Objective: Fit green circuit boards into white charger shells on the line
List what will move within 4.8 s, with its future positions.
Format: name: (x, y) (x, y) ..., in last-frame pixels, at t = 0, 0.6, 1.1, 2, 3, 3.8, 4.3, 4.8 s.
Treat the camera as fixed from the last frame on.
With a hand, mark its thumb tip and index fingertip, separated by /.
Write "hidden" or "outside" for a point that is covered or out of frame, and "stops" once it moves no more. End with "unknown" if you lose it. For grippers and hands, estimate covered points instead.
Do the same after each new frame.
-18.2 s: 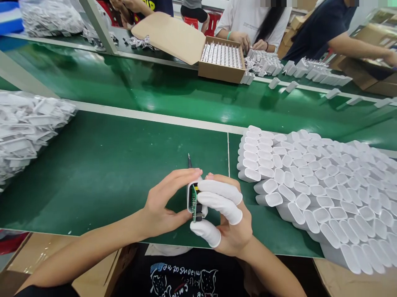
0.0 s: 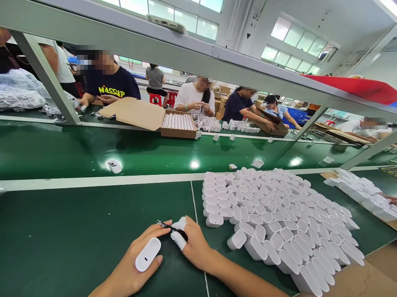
white charger shell: (148, 254) (150, 257) (158, 268) (159, 248) (145, 253) (156, 254) (155, 261) (154, 261)
green circuit board: (233, 167) (233, 167) (233, 167) hidden (158, 280) (133, 274) (144, 266) (142, 267)
black tweezers: (174, 229) (174, 229) (174, 228) (173, 219) stops
left hand: (161, 251)/(169, 231) (161, 252)/(171, 231) (161, 264)/(175, 251) (162, 253)/(170, 237) (154, 263)/(147, 240) (163, 258)/(158, 235) (165, 268)/(159, 241) (165, 269)/(159, 241)

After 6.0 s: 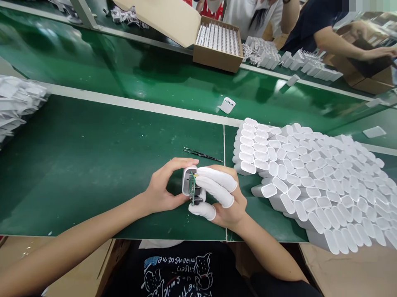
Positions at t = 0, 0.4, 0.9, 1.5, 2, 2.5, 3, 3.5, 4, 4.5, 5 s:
green circuit board: (194, 188) (192, 191) (193, 192) (193, 191) (193, 190) (192, 191) (192, 190) (192, 178) (191, 177) (186, 178) (185, 181)
left hand: (196, 191)/(195, 166) (195, 192)/(195, 167) (196, 194)/(196, 169) (196, 193)/(197, 167) (197, 193)/(197, 168) (198, 196)/(198, 168) (197, 195)/(197, 168) (196, 182)/(193, 162) (196, 184)/(192, 167) (192, 179)/(187, 166) (191, 180)/(188, 170)
right hand: (194, 192)/(194, 182) (192, 195)/(194, 187) (191, 196)/(193, 188) (193, 198)/(196, 187) (190, 196)/(194, 186) (188, 198)/(193, 186) (191, 195)/(193, 188) (189, 190)/(199, 150) (184, 184)/(191, 160) (190, 184)/(183, 170) (189, 185)/(177, 172)

